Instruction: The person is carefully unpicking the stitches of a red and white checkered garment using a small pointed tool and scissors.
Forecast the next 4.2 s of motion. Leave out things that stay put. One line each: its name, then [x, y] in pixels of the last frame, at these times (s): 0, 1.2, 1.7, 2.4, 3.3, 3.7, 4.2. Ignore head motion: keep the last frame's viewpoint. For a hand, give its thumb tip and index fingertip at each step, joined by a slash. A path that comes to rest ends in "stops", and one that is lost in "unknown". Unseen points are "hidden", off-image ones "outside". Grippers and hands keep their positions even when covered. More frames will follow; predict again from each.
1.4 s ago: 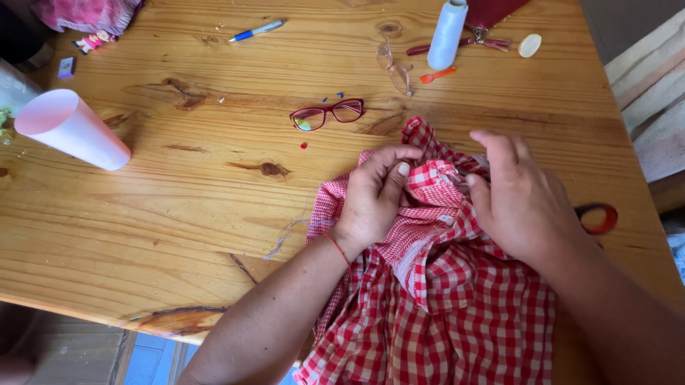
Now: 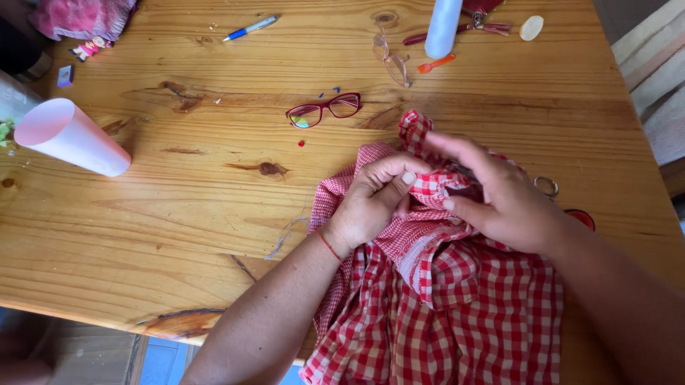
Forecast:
left hand: [414, 174]/[430, 174] [405, 180]/[394, 177] [415, 179]/[403, 176] [419, 185]/[413, 179] [426, 190]/[415, 187] [433, 191]/[419, 193] [408, 197]/[412, 191]
right hand: [446, 202]/[430, 137] [410, 238]/[409, 219] [410, 240]/[404, 230] [420, 210]/[416, 204] [431, 196]/[426, 198] [437, 190]/[433, 202] [440, 188]/[436, 185]

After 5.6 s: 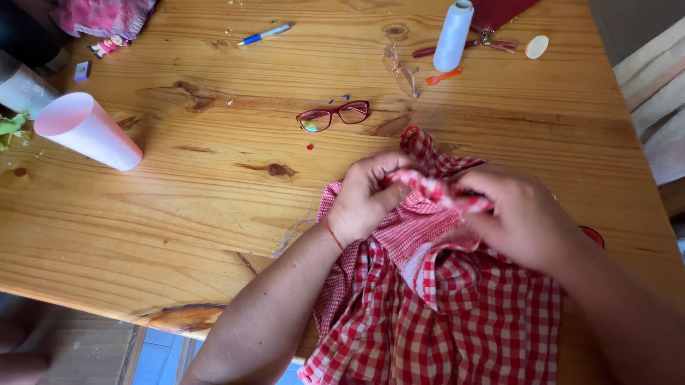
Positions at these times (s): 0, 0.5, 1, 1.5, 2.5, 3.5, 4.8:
red and white checkered garment: [439, 276] [441, 275] [446, 271] [434, 276] [442, 262] [452, 267] [443, 274]
left hand: [414, 184]/[423, 177] [411, 164]/[407, 185] [454, 255]/[456, 252] [352, 133]/[354, 122] [409, 163]/[420, 160] [448, 251]/[440, 253] [428, 182]/[429, 191]
right hand: [463, 213]/[453, 203] [477, 160]/[473, 175] [519, 135]/[515, 103] [440, 231]/[443, 210] [464, 187]/[464, 187] [477, 176]/[500, 162] [450, 203]/[438, 207]

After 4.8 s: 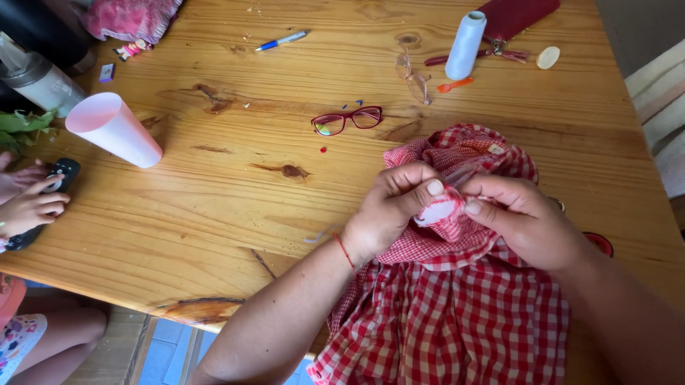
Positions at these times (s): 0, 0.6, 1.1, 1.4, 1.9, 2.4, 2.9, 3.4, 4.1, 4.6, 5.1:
left hand: [443, 186]/[443, 195] [454, 205]/[458, 178] [438, 187]/[448, 191] [445, 191]/[442, 179] [441, 189]/[441, 154] [428, 181]/[430, 144] [468, 205]/[459, 191] [443, 185]/[457, 191] [449, 192]/[443, 200] [435, 199]/[440, 196] [433, 188]/[440, 186]
right hand: [463, 207]/[451, 211] [473, 203]/[458, 189] [467, 203]/[469, 158] [475, 195]/[474, 185] [500, 186]/[496, 175] [512, 166]/[507, 151] [476, 193]/[470, 181] [463, 204]/[468, 187] [539, 184]/[546, 194] [515, 205]/[507, 202] [613, 167]/[601, 165]

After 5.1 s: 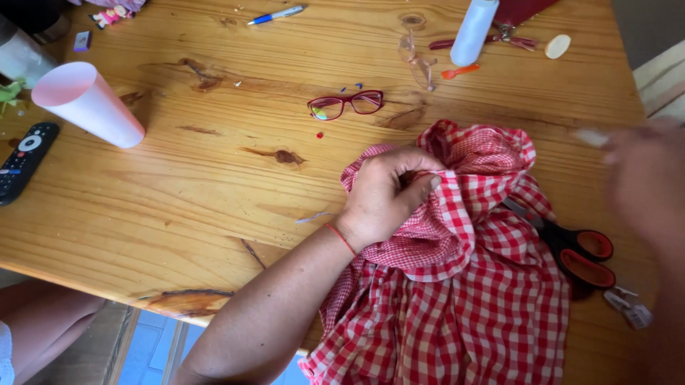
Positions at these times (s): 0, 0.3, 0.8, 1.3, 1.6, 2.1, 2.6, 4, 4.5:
small pointed metal tool: [592, 137] [518, 173] [509, 168] [504, 198] [511, 181] [507, 163] [463, 170] [453, 165] [452, 165]
left hand: [436, 178]/[444, 176] [439, 174]/[450, 174] [431, 164]/[437, 164] [457, 183]/[446, 171] [439, 175]/[448, 178] [445, 175]/[444, 181] [436, 168]/[440, 171] [439, 170]/[441, 170] [441, 171]/[443, 170]
right hand: [620, 161]/[608, 158] [464, 186]/[463, 169] [447, 190]/[450, 174] [454, 177]/[459, 173] [460, 177]/[461, 175] [458, 177]/[463, 160] [479, 180]/[465, 168] [456, 174]/[471, 182] [455, 173]/[470, 181]

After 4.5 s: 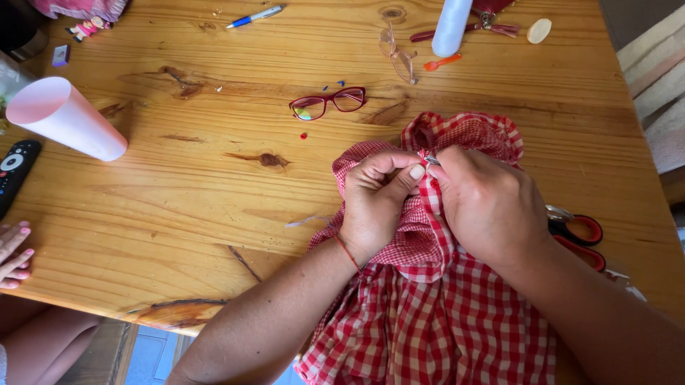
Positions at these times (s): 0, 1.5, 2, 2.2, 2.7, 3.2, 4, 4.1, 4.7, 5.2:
small pointed metal tool: [433, 160] [467, 169] [470, 165] [478, 157] [471, 167] [456, 166] [432, 166] stops
right hand: [437, 168]/[452, 176] [436, 170]/[430, 165] [439, 170]/[436, 170] [448, 171]/[438, 167] [435, 168]/[435, 165] [475, 173]/[458, 107] [439, 170]/[443, 174] stops

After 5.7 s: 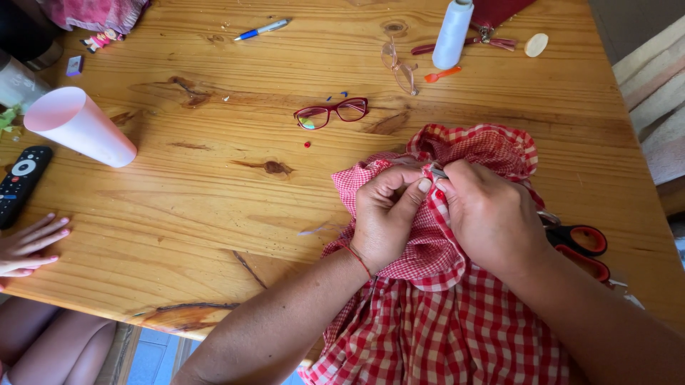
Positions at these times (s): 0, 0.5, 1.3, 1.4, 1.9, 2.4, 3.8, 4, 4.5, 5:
small pointed metal tool: [440, 173] [439, 174] [439, 173] [439, 174] [440, 177] [441, 177] [460, 160] [476, 168] [481, 170] [477, 178]
left hand: [430, 176]/[433, 175] [433, 178]/[435, 176] [431, 178]/[433, 178] [434, 180]/[436, 181] [436, 183]/[439, 187] [435, 185]/[439, 188] [432, 184]/[438, 185] [428, 184]/[432, 182] [429, 182]/[430, 181] [430, 179]/[435, 188]
right hand: [444, 181]/[451, 185] [444, 181]/[451, 191] [438, 180]/[446, 186] [441, 181]/[449, 187] [443, 182]/[453, 191] [447, 182]/[450, 198] [459, 169]/[458, 168] [441, 174]/[443, 154] [448, 177]/[442, 168] [445, 179]/[439, 171]

